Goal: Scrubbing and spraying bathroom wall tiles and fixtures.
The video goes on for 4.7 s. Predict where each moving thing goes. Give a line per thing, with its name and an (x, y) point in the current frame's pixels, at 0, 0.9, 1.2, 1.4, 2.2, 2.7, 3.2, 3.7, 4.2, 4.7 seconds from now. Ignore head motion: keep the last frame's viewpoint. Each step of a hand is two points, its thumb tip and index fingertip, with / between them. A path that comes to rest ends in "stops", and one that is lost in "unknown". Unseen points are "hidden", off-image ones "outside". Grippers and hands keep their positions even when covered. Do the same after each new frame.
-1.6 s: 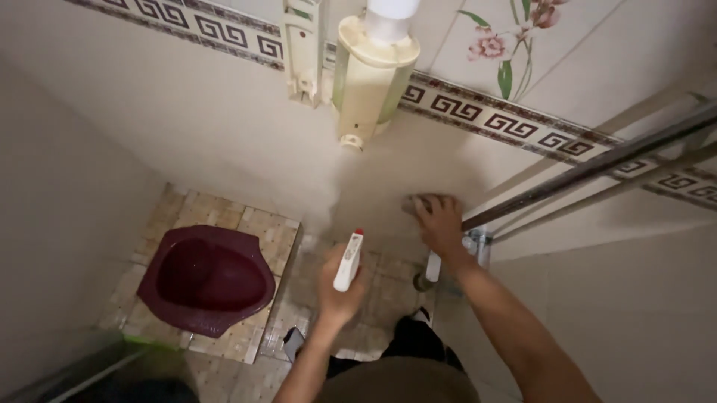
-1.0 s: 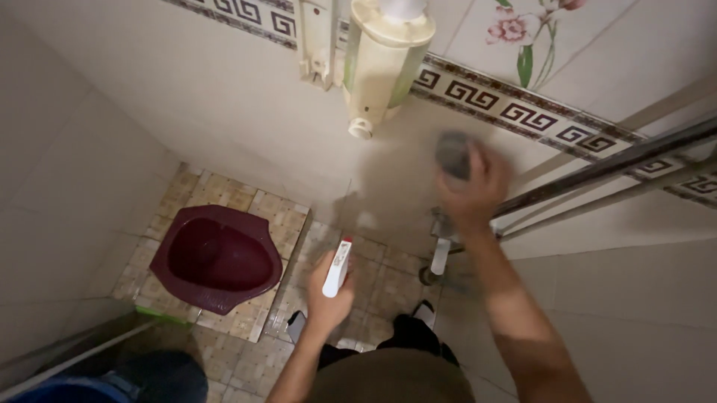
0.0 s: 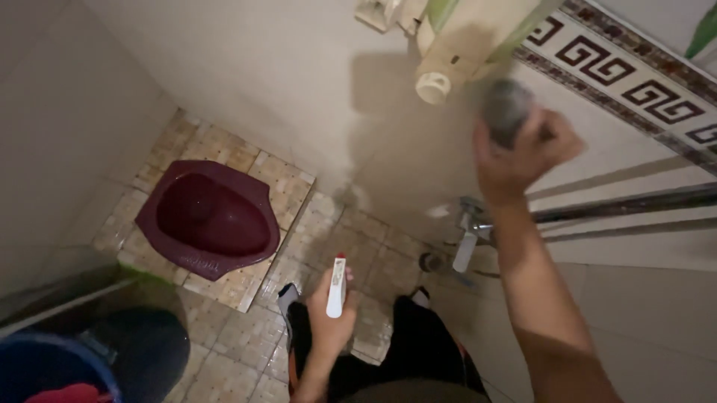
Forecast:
gray scrub brush: (506, 110) (348, 137) (343, 177) (366, 141) (362, 142) (394, 237) stops
spray bottle with white trigger head and red nozzle: (337, 288) (269, 285) (259, 274) (255, 269) (248, 278) (235, 287) (260, 274) (329, 321) (375, 367) (358, 368)
left hand: (352, 294)/(347, 270) (282, 287)/(279, 279) (268, 275)/(266, 259) (265, 271)/(265, 256) (254, 282)/(262, 266) (245, 280)/(252, 270) (270, 274)/(274, 261) (341, 328)/(343, 313) (370, 332)/(378, 332) (393, 284)/(390, 266)
right hand: (474, 126)/(518, 108) (345, 151)/(355, 131) (353, 189)/(339, 175) (365, 152)/(369, 135) (353, 149)/(369, 139) (364, 179)/(366, 177) (290, 271)/(297, 260) (306, 331)/(321, 313) (364, 356)/(377, 356) (353, 362)/(374, 358)

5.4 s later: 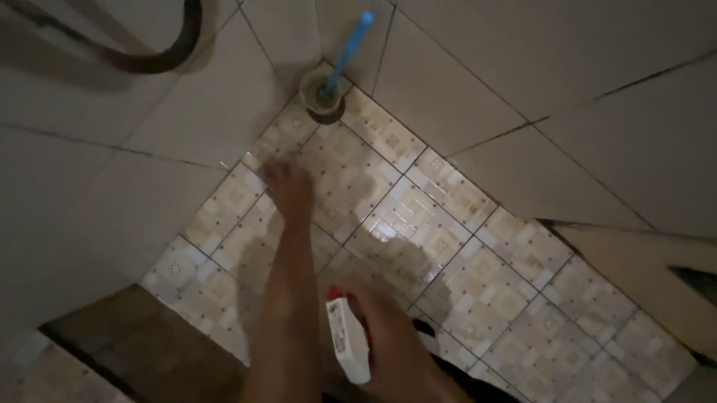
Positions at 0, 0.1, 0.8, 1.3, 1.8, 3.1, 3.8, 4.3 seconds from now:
gray scrub brush: (274, 170) (277, 174) (306, 295) outside outside outside outside outside
spray bottle with white trigger head and red nozzle: (347, 338) (351, 332) (346, 353) hidden hidden hidden hidden hidden
left hand: (299, 168)/(285, 164) (303, 176)/(291, 168) (306, 316)/(303, 310) outside unknown
right hand: (340, 341)/(342, 281) (338, 340)/(343, 277) (320, 359)/(343, 302) unknown

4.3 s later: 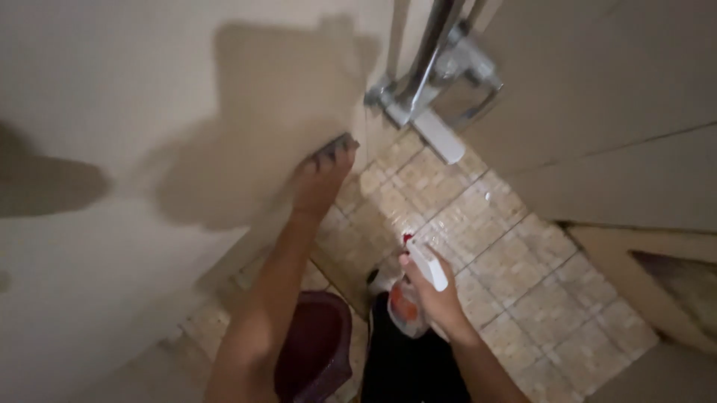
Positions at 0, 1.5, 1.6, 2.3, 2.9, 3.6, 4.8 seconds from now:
gray scrub brush: (332, 149) (349, 171) (340, 182) (306, 172) (163, 181) outside outside
spray bottle with white trigger head and red nozzle: (422, 273) (385, 275) (386, 275) (383, 275) (418, 302) outside hidden
left hand: (336, 159)/(345, 141) (354, 177)/(356, 165) (349, 194)/(352, 179) (307, 187)/(319, 169) (186, 192)/(121, 184) outside outside
right hand: (403, 259)/(404, 256) (369, 271)/(370, 262) (373, 271)/(371, 261) (369, 273)/(368, 258) (397, 298)/(398, 286) outside outside

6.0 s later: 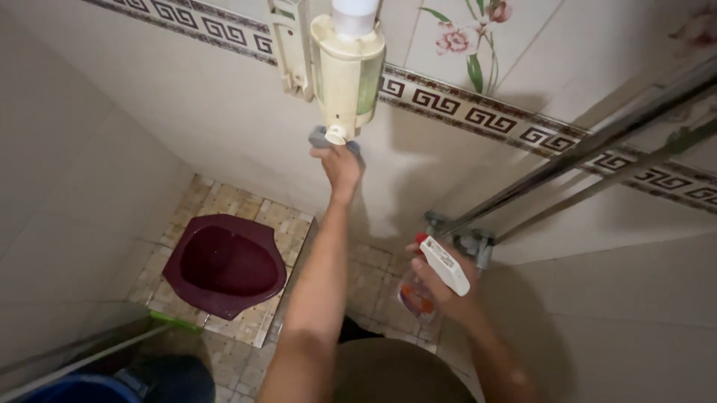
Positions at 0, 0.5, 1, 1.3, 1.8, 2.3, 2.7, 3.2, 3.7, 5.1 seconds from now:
gray scrub brush: (327, 140) (334, 137) (380, 132) (348, 165) (372, 172) (376, 148) (381, 148) (303, 152) (323, 167) (304, 186)
spray bottle with white trigger head and red nozzle: (439, 272) (437, 249) (431, 218) (428, 198) (432, 188) (427, 190) (425, 198) (421, 202) (402, 186) (342, 208)
left hand: (337, 137)/(327, 146) (346, 138)/(333, 137) (365, 123)/(359, 113) (343, 156)/(338, 158) (352, 159)/(362, 164) (391, 146)/(363, 144) (389, 139)/(353, 137) (303, 144)/(299, 152) (324, 160)/(314, 166) (305, 181)/(296, 183)
right hand: (420, 263)/(419, 244) (417, 237)/(416, 222) (412, 210)/(412, 202) (409, 188)/(408, 177) (411, 179)/(410, 174) (406, 182)/(403, 174) (404, 191)/(401, 188) (401, 195)/(402, 195) (382, 179)/(380, 175) (331, 219)/(327, 206)

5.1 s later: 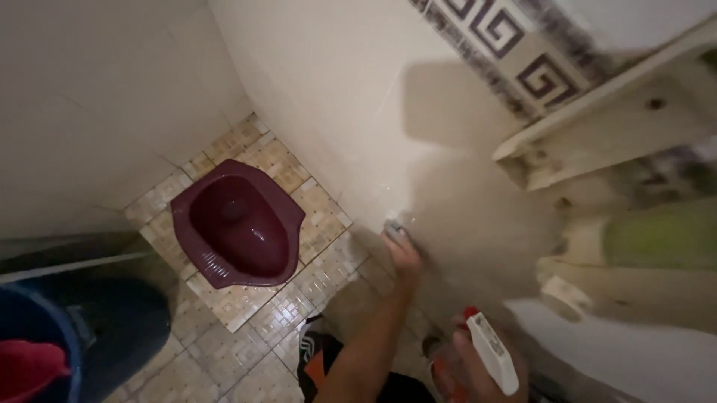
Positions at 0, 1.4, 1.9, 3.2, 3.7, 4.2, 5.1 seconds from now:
gray scrub brush: (395, 232) (412, 100) (446, 139) hidden hidden hidden hidden
spray bottle with white trigger head and red nozzle: (485, 355) (518, 397) outside hidden hidden hidden hidden
left hand: (401, 229)/(387, 221) (426, 103)/(389, 82) (464, 147)/(419, 123) unknown
right hand: (459, 355)/(461, 333) (486, 387)/(497, 366) outside/(603, 391) unknown

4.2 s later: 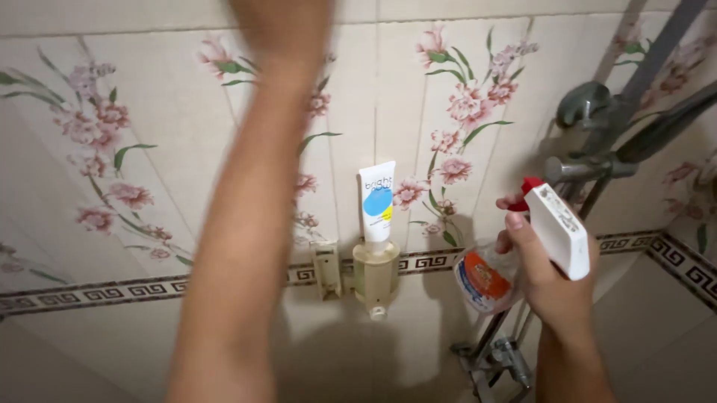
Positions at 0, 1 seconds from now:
spray bottle with white trigger head and red nozzle: (541, 241) (513, 224)
right hand: (515, 216)/(519, 192) (480, 209)/(482, 183)

